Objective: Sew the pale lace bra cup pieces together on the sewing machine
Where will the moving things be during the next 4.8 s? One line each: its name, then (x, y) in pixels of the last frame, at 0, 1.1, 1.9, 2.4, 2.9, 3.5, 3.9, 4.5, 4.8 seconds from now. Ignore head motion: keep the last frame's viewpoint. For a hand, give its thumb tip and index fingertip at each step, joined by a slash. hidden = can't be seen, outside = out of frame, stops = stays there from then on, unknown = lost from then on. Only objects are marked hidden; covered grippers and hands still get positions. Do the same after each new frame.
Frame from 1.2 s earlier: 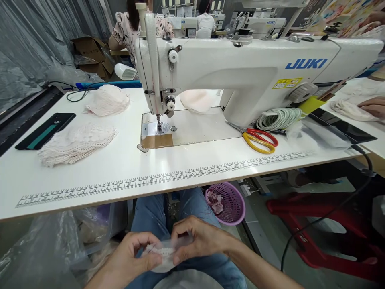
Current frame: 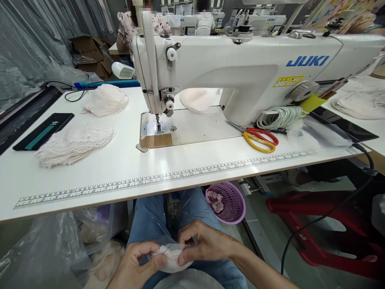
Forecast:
pale lace bra cup with mesh lining: (171, 258) (169, 262) (171, 261) (173, 262) (172, 263) hidden hidden (179, 271) (176, 280)
red and yellow scissors: (256, 138) (256, 138) (256, 138) (256, 138) (256, 138) (256, 138) (255, 137) (229, 250) (220, 264)
left hand: (167, 253)/(165, 263) (172, 249)/(170, 263) (170, 252)/(168, 263) (174, 255)/(171, 264) (177, 255)/(170, 267) unknown
right hand: (179, 272)/(183, 260) (175, 265)/(177, 259) (181, 276)/(181, 262) (175, 275)/(179, 260) (175, 268)/(179, 262) (201, 272)/(208, 263) (263, 140)/(258, 138) (243, 263)/(228, 232) outside/(212, 249)

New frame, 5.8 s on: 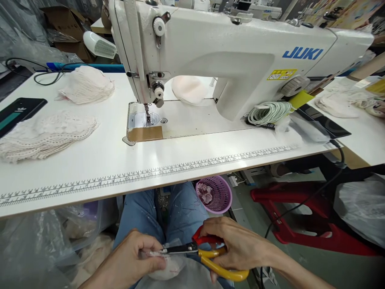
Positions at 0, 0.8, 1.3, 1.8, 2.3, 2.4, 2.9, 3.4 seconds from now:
red and yellow scissors: (205, 251) (205, 251) (204, 250) (203, 248) (204, 249) (204, 249) (199, 250) (199, 244)
left hand: (164, 262)/(163, 265) (163, 261)/(162, 258) (163, 259)/(162, 259) (164, 254)/(160, 256) (165, 256)/(162, 255) (165, 257)/(161, 257) (165, 261)/(162, 254) (164, 258)/(163, 251)
right hand: (212, 268)/(200, 245) (211, 269)/(207, 249) (212, 272)/(198, 242) (204, 269)/(202, 246) (215, 271)/(200, 243) (214, 271)/(199, 243) (208, 269)/(196, 244) (199, 267)/(204, 245)

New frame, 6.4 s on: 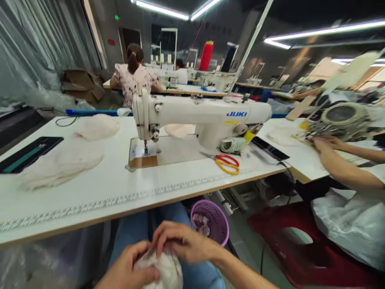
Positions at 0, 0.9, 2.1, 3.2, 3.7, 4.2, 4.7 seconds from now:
pale lace bra cup with mesh lining: (161, 269) (161, 267) (160, 282) (156, 270) (156, 268) (159, 271) (158, 276)
left hand: (164, 274)/(157, 264) (161, 270)/(156, 277) (155, 278)/outside (148, 288)/(148, 288) (147, 285)/(153, 281) (153, 283)/outside (154, 283)/outside
right hand: (160, 252)/(154, 251) (164, 273)/(160, 255) (169, 275)/(168, 271) (168, 254)/(173, 255) (164, 256)/(169, 257) (165, 265)/(167, 264) (165, 269)/(166, 268)

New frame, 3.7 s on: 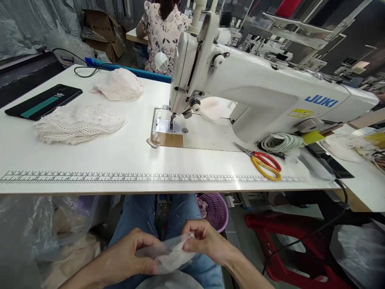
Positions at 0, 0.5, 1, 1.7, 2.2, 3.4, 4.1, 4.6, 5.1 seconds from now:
pale lace bra cup with mesh lining: (173, 254) (177, 259) (177, 263) (201, 256) (215, 248) outside (143, 286) (137, 279) (83, 151)
left hand: (164, 272)/(168, 265) (169, 269)/(164, 271) (169, 268)/(165, 271) (183, 258)/(173, 269) (197, 250)/(183, 263) outside/(147, 288) (141, 282)/(144, 281) (135, 271)/(140, 274) (53, 125)/(63, 115)
right hand: (183, 247)/(184, 244) (184, 259)/(182, 251) (185, 265)/(182, 255) (200, 273)/(191, 257) (201, 244)/(196, 249) (159, 277)/(166, 262) (168, 252)/(172, 246) (169, 244)/(176, 240) (102, 94)/(117, 113)

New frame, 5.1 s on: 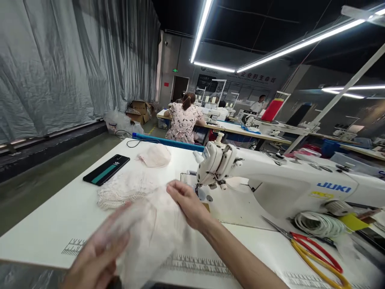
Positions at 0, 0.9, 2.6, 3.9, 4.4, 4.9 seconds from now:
pale lace bra cup with mesh lining: (149, 233) (157, 153) (154, 156) stops
pale lace cup piece: hidden hidden (126, 183) (141, 190) (171, 209) (190, 221)
pale lace cup piece: hidden hidden (133, 187) (153, 193) (289, 222) (233, 230)
left hand: (135, 208)/(129, 190) (150, 154)/(150, 149) unknown
right hand: (165, 184)/(167, 192) (167, 141)/(169, 141) (156, 171)/(152, 174) (187, 178)/(185, 183) (281, 217)/(275, 214) (243, 236)/(238, 224)

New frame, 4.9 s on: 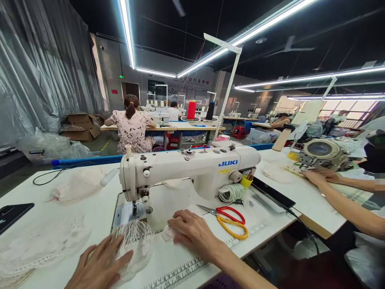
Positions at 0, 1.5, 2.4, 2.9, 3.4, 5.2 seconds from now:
pale lace cup piece: (132, 245) (100, 235) (59, 267) (137, 229) stops
pale lace cup piece: (172, 232) (182, 216) stops
sheer mesh lining piece: hidden hidden hidden hidden (177, 189) (198, 257)
left hand: (112, 258)/(132, 250) (33, 252)/(51, 253) unknown
right hand: (173, 237)/(169, 226) (123, 245)/(119, 252) (95, 252)/(83, 253) (170, 180)/(170, 176) (171, 173)/(172, 167) (231, 214)/(231, 216)

